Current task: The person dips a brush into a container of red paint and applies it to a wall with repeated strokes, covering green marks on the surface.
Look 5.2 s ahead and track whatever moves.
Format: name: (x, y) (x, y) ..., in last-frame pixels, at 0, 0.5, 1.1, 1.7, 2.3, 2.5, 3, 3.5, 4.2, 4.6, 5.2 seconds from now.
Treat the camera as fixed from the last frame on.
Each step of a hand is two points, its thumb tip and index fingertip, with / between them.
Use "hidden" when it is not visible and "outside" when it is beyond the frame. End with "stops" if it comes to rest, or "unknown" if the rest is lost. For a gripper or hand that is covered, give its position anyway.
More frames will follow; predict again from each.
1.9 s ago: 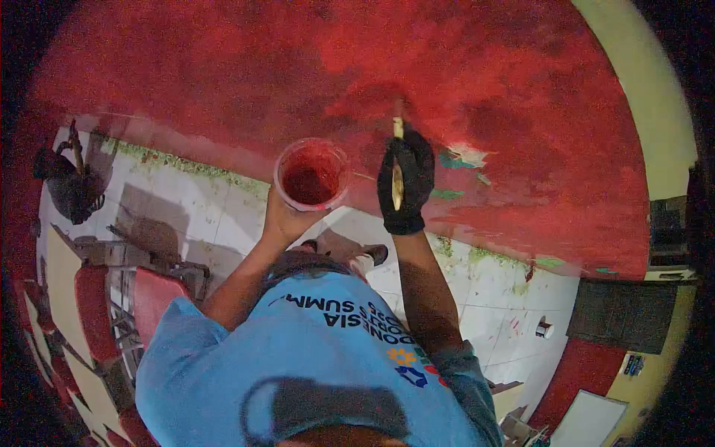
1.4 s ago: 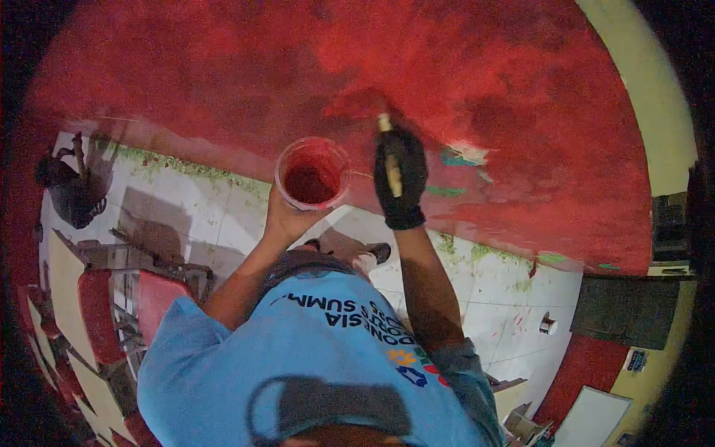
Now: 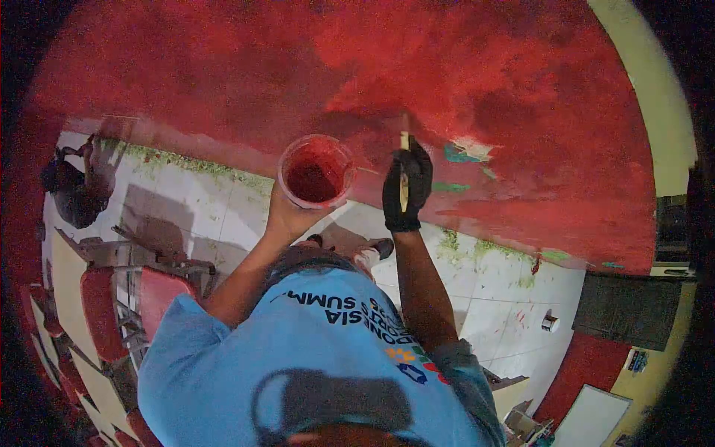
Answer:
clear plastic cup of red paint: (315, 172) (317, 172) (323, 176) (303, 173) (267, 165) (258, 171) (262, 170) (264, 170) (273, 170) (323, 188) (372, 213)
wooden-handled paintbrush: (404, 159) (389, 164) (380, 161) (360, 147) (346, 136) (333, 140) (335, 140) (373, 142) (409, 145) (463, 193) (416, 216)
left hand: (342, 204)/(317, 159) (342, 205)/(316, 161) (350, 212)/(322, 158) (332, 203)/(305, 155) (302, 191)/(263, 149) (291, 192)/(257, 159) (293, 193)/(266, 161) (295, 192)/(263, 158) (304, 197)/(270, 158) (346, 218)/(323, 165) (382, 255)/(380, 184)
right hand: (393, 157)/(394, 148) (383, 164)/(381, 156) (379, 161)/(376, 154) (355, 147)/(355, 142) (346, 135)/(343, 130) (331, 141)/(329, 136) (328, 143)/(326, 137) (361, 138)/(364, 133) (401, 146)/(400, 138) (463, 198)/(476, 189) (408, 219)/(418, 208)

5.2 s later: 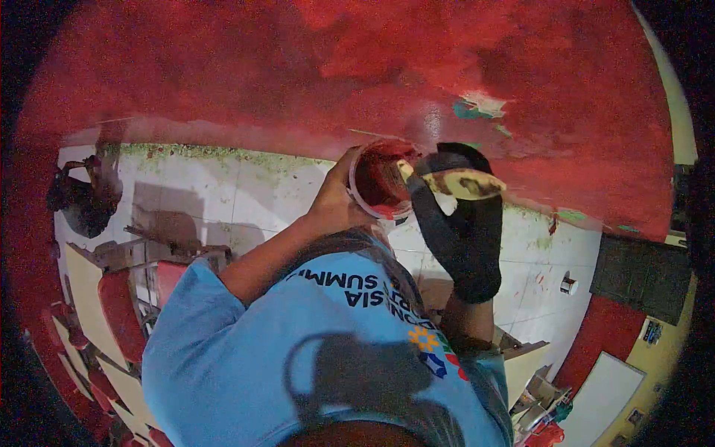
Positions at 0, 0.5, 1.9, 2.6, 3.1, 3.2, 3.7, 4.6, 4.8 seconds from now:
clear plastic cup of red paint: (382, 179) (374, 176) (400, 179) (440, 158) (446, 140) (443, 139) (388, 129) (374, 110) (369, 114)
wooden-handled paintbrush: (430, 179) (408, 165) (463, 185) (477, 175) (501, 155) (499, 152) (483, 151) (468, 143) (505, 158)
left hand: (397, 224)/(388, 146) (391, 224)/(381, 143) (409, 207)/(405, 156) (455, 193)/(455, 140) (457, 173)/(450, 122) (456, 171)/(446, 120) (404, 162)/(390, 113) (396, 144)/(383, 117) (393, 145)/(377, 113)
right hand: (421, 182)/(432, 170) (396, 170)/(410, 154) (481, 194)/(479, 177) (486, 196)/(487, 184) (480, 171)/(488, 162) (482, 163)/(489, 155) (475, 154)/(481, 148) (470, 143)/(468, 140) (498, 149)/(498, 144)

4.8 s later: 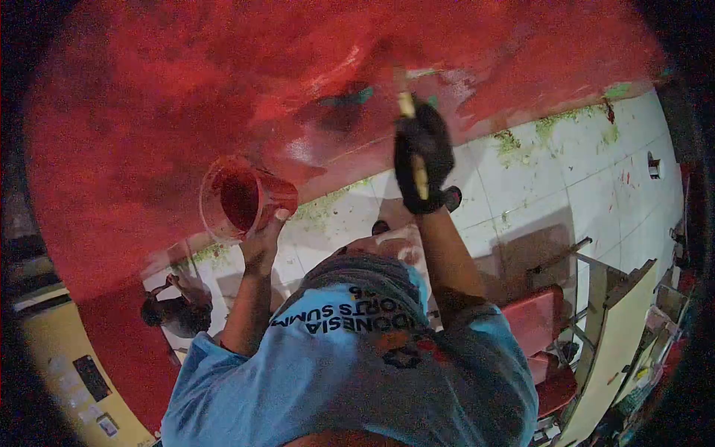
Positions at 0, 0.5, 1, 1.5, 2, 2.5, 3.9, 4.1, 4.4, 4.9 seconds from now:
clear plastic cup of red paint: (246, 200) (242, 207) (238, 206) (242, 208) (242, 208) (241, 210) (237, 218) (237, 220) (234, 225) (237, 227)
wooden-handled paintbrush: (410, 123) (423, 117) (414, 113) (374, 120) (350, 141) (336, 142) (344, 154) (287, 159) (360, 153) (301, 174)
left hand: (282, 208)/(260, 187) (278, 215)/(252, 193) (282, 213)/(262, 194) (282, 217)/(261, 197) (284, 218)/(260, 195) (283, 219)/(253, 194) (280, 225)/(254, 206) (281, 227)/(260, 208) (278, 231)/(264, 222) (277, 234)/(253, 217)
right hand: (389, 123)/(387, 115) (403, 114)/(404, 108) (400, 111)/(399, 93) (369, 126)/(366, 106) (345, 140)/(343, 128) (331, 151)/(328, 143) (340, 159)/(334, 152) (287, 157)/(275, 151) (354, 153)/(351, 144) (299, 176)/(292, 164)

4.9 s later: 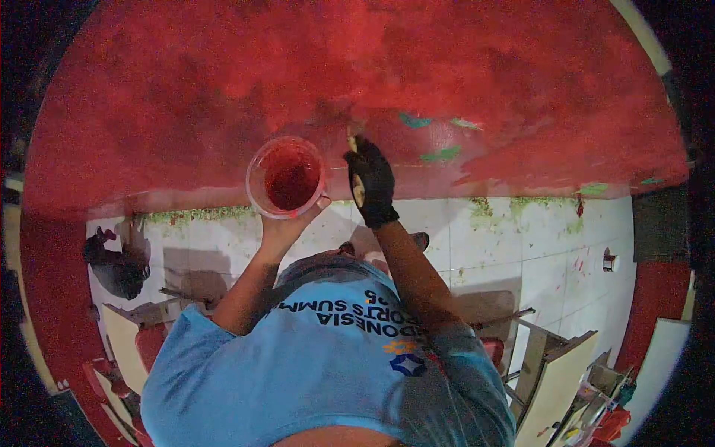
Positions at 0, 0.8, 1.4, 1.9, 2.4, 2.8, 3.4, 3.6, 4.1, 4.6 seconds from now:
clear plastic cup of red paint: (287, 179) (277, 184) (282, 181) (296, 181) (339, 191) (330, 198) (337, 204) stops
wooden-handled paintbrush: (355, 160) (390, 158) (378, 158) (366, 178) (440, 173) (352, 191) (350, 183) (354, 184) (360, 185) (403, 189)
left hand: (325, 200)/(308, 175) (318, 209)/(302, 184) (322, 206)/(308, 182) (330, 208)/(307, 171) (356, 220)/(339, 170) (352, 236)/(329, 168) (359, 243)/(340, 174) (360, 245)/(341, 176) (363, 245)/(343, 178) (360, 237)/(342, 178)
right hand: (352, 161)/(351, 148) (385, 159)/(387, 148) (363, 161)/(364, 147) (371, 191)/(367, 183) (454, 177)/(463, 166) (332, 196)/(345, 185) (333, 192)/(350, 178) (336, 191)/(353, 177) (342, 192)/(359, 181) (421, 187)/(420, 171)

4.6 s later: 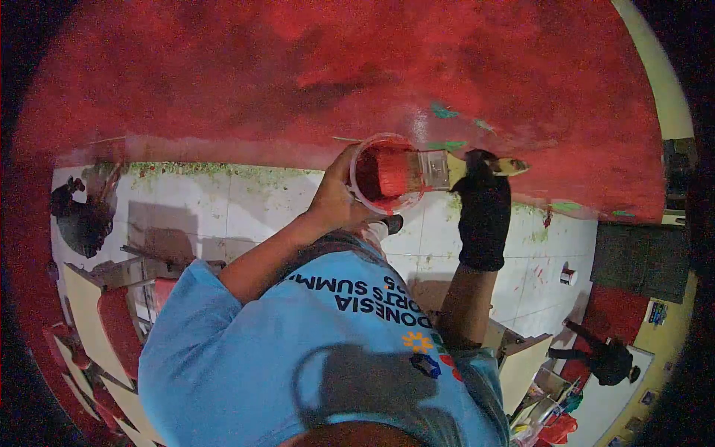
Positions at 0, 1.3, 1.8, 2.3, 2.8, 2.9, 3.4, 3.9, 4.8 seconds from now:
clear plastic cup of red paint: (381, 174) (362, 152) (376, 143) (358, 136) (362, 133) (355, 131) (350, 127) (360, 131) (365, 137)
wooden-handled paintbrush: (447, 170) (484, 156) (469, 148) (486, 166) (482, 161) (479, 152) (491, 168) (484, 160) (475, 149)
left hand: (395, 209)/(386, 147) (385, 190)/(383, 158) (394, 180)/(393, 164) (368, 150)/(365, 139) (380, 167)/(374, 139) (373, 165)/(368, 139) (367, 157)/(363, 133) (380, 167)/(374, 142) (388, 176)/(386, 164)
right hand: (465, 172)/(465, 158) (484, 161)/(488, 160) (466, 153)/(463, 150) (479, 162)/(481, 162) (477, 157)/(474, 154) (475, 150)/(473, 147) (486, 163)/(487, 163) (481, 158)/(483, 158) (469, 147)/(468, 145)

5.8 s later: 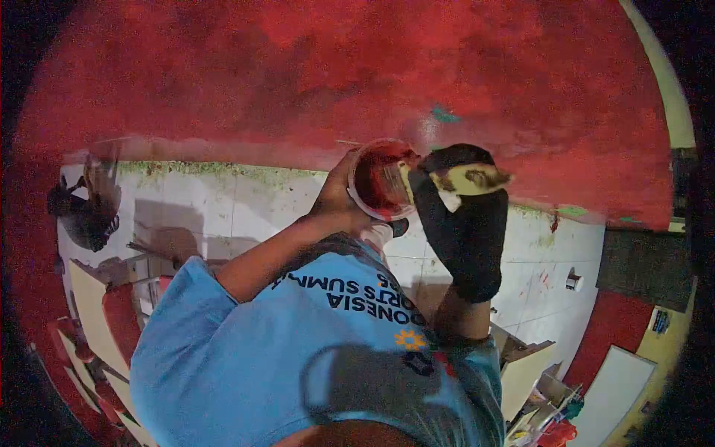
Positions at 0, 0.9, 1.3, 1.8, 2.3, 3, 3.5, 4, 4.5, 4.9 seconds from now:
clear plastic cup of red paint: (381, 180) (369, 182) (376, 182) (384, 183) (386, 181) (353, 163) (345, 143) (338, 140) (335, 140) (328, 138)
wooden-handled paintbrush: (433, 180) (404, 164) (428, 168) (448, 182) (446, 183) (478, 154) (418, 149) (429, 148) (438, 160) (434, 150)
left hand: (404, 221)/(390, 147) (383, 225)/(374, 151) (387, 225)/(376, 151) (394, 222)/(384, 156) (400, 219)/(386, 155) (380, 200)/(355, 140) (377, 183)/(365, 147) (359, 175)/(351, 143) (352, 172)/(342, 141) (345, 174)/(338, 152)
right hand: (425, 177)/(437, 170) (388, 170)/(407, 161) (414, 168)/(428, 161) (466, 188)/(465, 173) (436, 214)/(460, 180) (472, 159)/(476, 154) (410, 154)/(416, 147) (427, 152)/(426, 147) (435, 157)/(434, 151) (430, 152)/(432, 144)

